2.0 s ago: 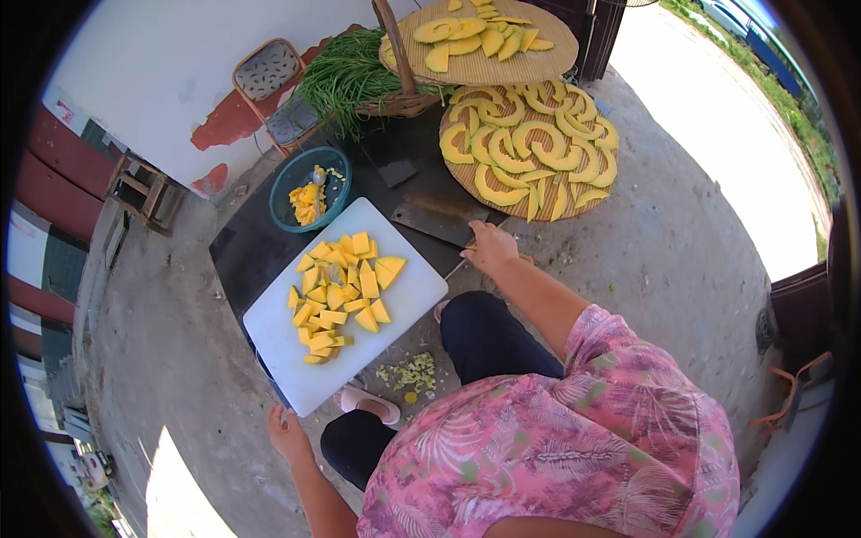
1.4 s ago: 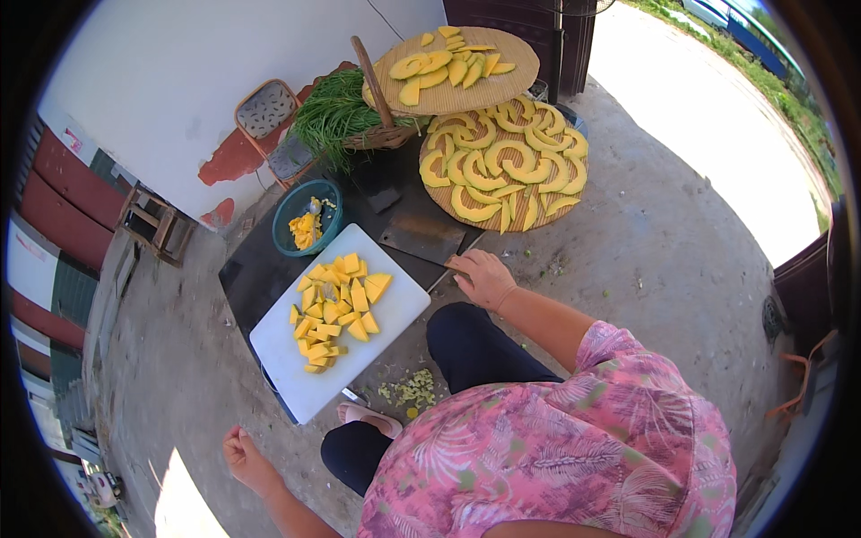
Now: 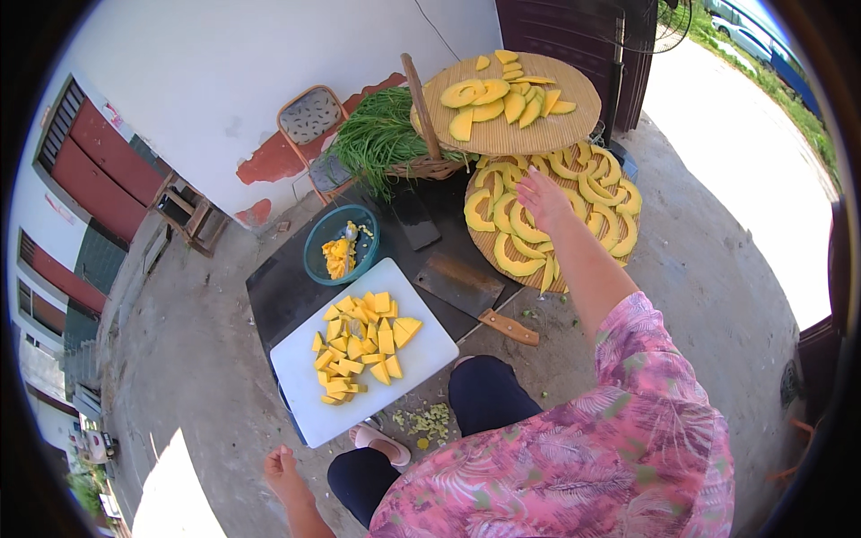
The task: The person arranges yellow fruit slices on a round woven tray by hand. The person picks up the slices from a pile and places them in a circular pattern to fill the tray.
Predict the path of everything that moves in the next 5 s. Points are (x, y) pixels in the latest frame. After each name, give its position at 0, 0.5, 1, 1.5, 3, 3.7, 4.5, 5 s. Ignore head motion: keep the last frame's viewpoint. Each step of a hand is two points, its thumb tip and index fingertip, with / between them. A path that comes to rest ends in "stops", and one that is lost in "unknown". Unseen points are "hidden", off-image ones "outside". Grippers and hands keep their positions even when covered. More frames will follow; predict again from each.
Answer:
round woven tray: (506, 104) (509, 106) (507, 100) (524, 86) (363, 396) (363, 403) (372, 391) (374, 390)
yellow half-moon slice: (482, 62) (482, 62) (482, 62) (482, 62) (482, 62) (482, 62) (278, 396) (280, 406)
yellow half-moon slice: (506, 56) (506, 56) (506, 56) (506, 56) (506, 56) (506, 56) (506, 56) (283, 376)
left hand: (283, 450)/(285, 452) (293, 445)/(295, 445) (302, 431)/(300, 429) (301, 430)/(300, 428) (285, 468)/(299, 457) (309, 460)/(317, 459) (304, 379)/(275, 366) (315, 371)/(287, 354)
right hand: (532, 169)/(529, 174) (536, 137)/(540, 143) (537, 121)/(541, 123) (567, 106)/(572, 106) (437, 405)/(425, 394) (464, 397)/(472, 395) (475, 361)/(483, 333) (472, 364)/(481, 337)

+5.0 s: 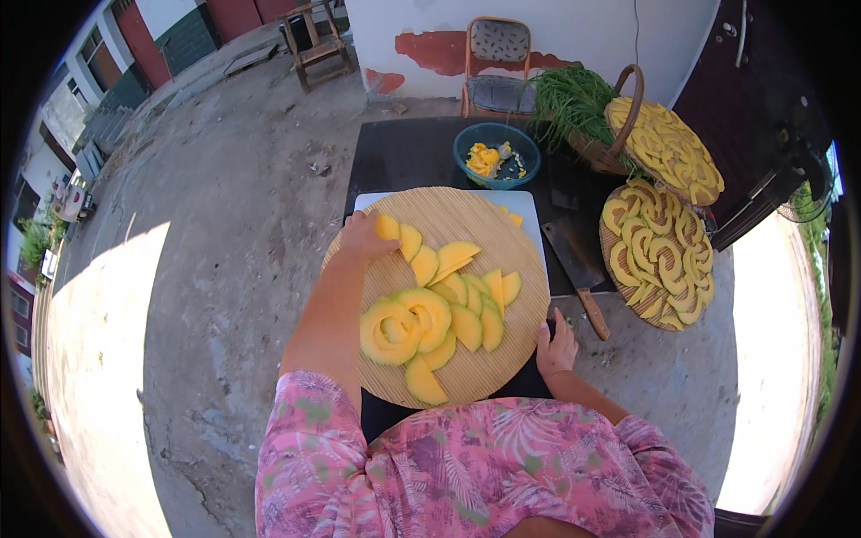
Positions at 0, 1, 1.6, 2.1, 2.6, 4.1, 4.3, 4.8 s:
yellow half-moon slice: (365, 251) (361, 277) (356, 228) (347, 238) stops
yellow half-moon slice: hidden (387, 252) (387, 252) (387, 252) (376, 253) (352, 255) stops
yellow half-moon slice: hidden hidden (356, 283) (356, 283) (356, 283) (318, 279) stops
yellow half-moon slice: (386, 226) (391, 268) stops
left hand: (397, 244)/(374, 211) (368, 263)/(365, 255) (345, 225)/(351, 211) (388, 284)/(379, 258) (371, 264)/(361, 261) (320, 280)/(317, 280) (325, 283)/(321, 282) (398, 275)/(390, 250)

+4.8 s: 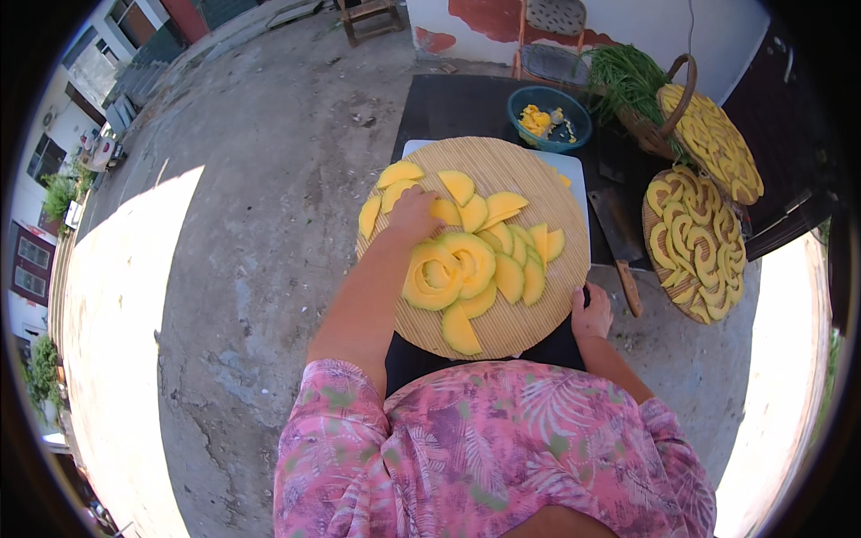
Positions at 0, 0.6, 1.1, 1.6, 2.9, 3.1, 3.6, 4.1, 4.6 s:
yellow half-moon slice: (444, 211) (378, 243) (385, 242) (376, 255) hidden hidden hidden hidden hidden
yellow half-moon slice: (457, 186) (457, 186) (457, 186) (457, 186) (458, 186) (463, 181) (441, 174) (417, 214) (416, 212)
left hand: (441, 222)/(435, 196) (371, 235)/(370, 233) (373, 234)/(373, 231) (364, 246)/(366, 240) (441, 213)/(452, 185) (449, 205)/(474, 180) (435, 197)/(438, 167) (411, 229)/(404, 211) (430, 238)/(419, 216)

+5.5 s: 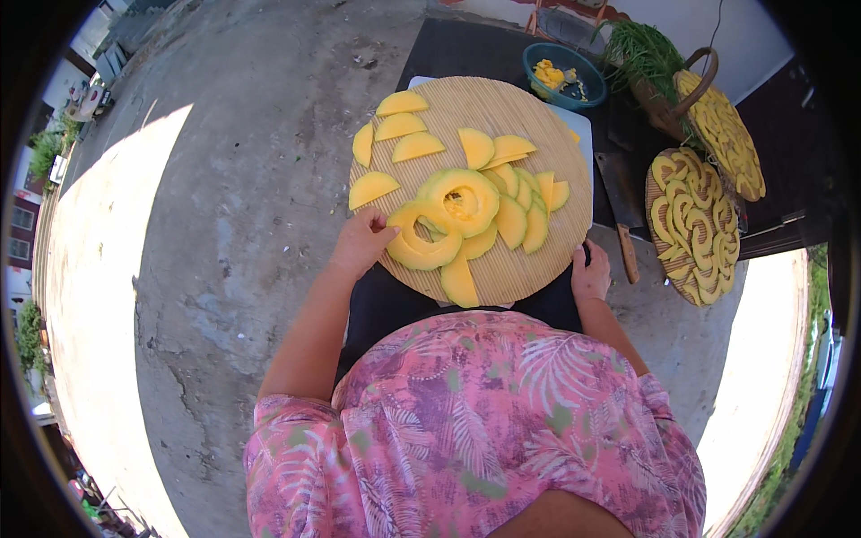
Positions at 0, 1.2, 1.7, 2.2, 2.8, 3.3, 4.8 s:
large yellow ring slice: (424, 235) (389, 223) (384, 223) (399, 215) stops
small yellow ring slice: (464, 202) (465, 204) (503, 244) (517, 268) stops
yellow half-moon slice: (513, 145) (513, 145) (513, 145) (513, 145) (504, 150) hidden (457, 82)
yellow half-moon slice: (507, 159) (507, 159) (507, 159) (507, 159) hidden hidden (491, 133)
left hand: (392, 229)/(385, 227) (379, 239)/(356, 205) (434, 262)/(436, 234) (417, 231)/(412, 196) (350, 195)/(364, 197) (363, 203)/(373, 194) (372, 212)/(376, 194)
right hand: (578, 249)/(588, 241) (489, 207)/(498, 199) (532, 240)/(532, 232) (543, 231)/(550, 222) (485, 161)/(504, 148) (487, 151)/(503, 140) (491, 127)/(502, 118)

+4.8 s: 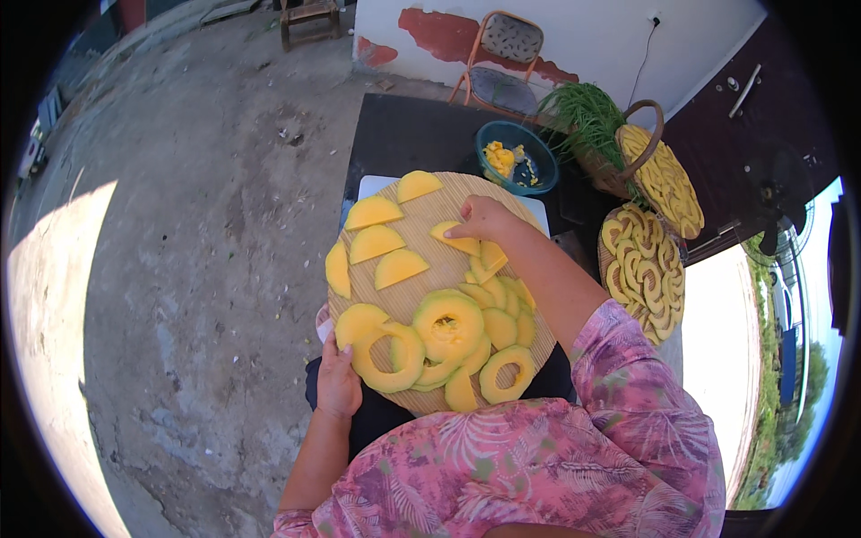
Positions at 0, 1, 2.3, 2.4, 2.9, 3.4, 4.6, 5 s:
yellow half-moon slice: (455, 238) (468, 183) stops
yellow half-moon slice: (494, 256) (494, 256) (426, 210) stops
yellow half-moon slice: (473, 273) (473, 273) (473, 273) (473, 273) (487, 262) (489, 213) (480, 209) (480, 209)
yellow half-moon slice: hidden hidden hidden hidden (486, 270) (486, 270) (448, 240) (446, 242)
right hand: (454, 231)/(462, 217) (487, 188)/(489, 179) (438, 203)/(442, 200) (441, 210)/(449, 201) (482, 266)/(493, 246) (498, 211)/(499, 207) (461, 235)/(459, 231) (491, 290)/(495, 278)

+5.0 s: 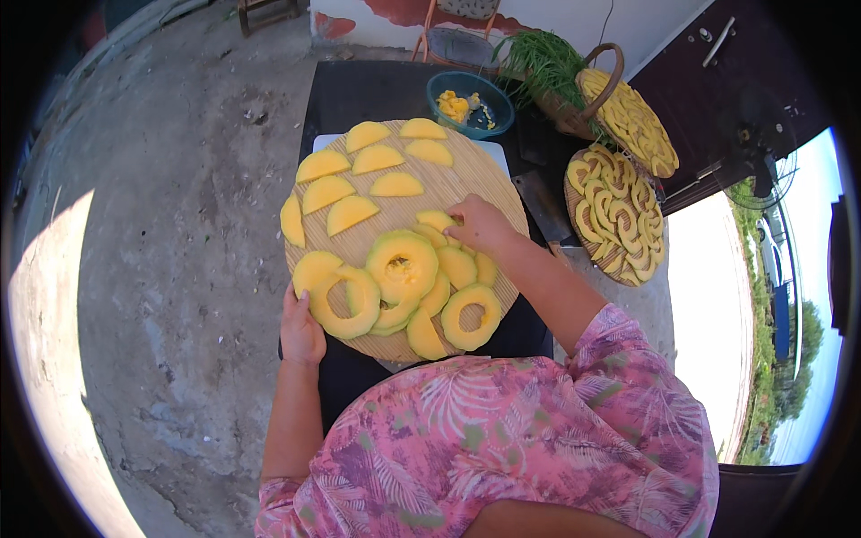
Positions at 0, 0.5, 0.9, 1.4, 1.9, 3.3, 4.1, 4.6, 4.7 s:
yellow half-moon slice: (437, 222) (456, 180) (437, 181) stops
yellow half-moon slice: (486, 268) (486, 268) (486, 268) (486, 268) hidden (481, 265) (465, 150) stops
right hand: (450, 232)/(453, 221) (468, 176)/(463, 168) (444, 173)/(443, 163) (427, 230)/(430, 212) (423, 265)/(428, 241) (485, 270)/(495, 265) (480, 156)/(482, 154) (462, 233)/(467, 224) (461, 233)/(465, 226)

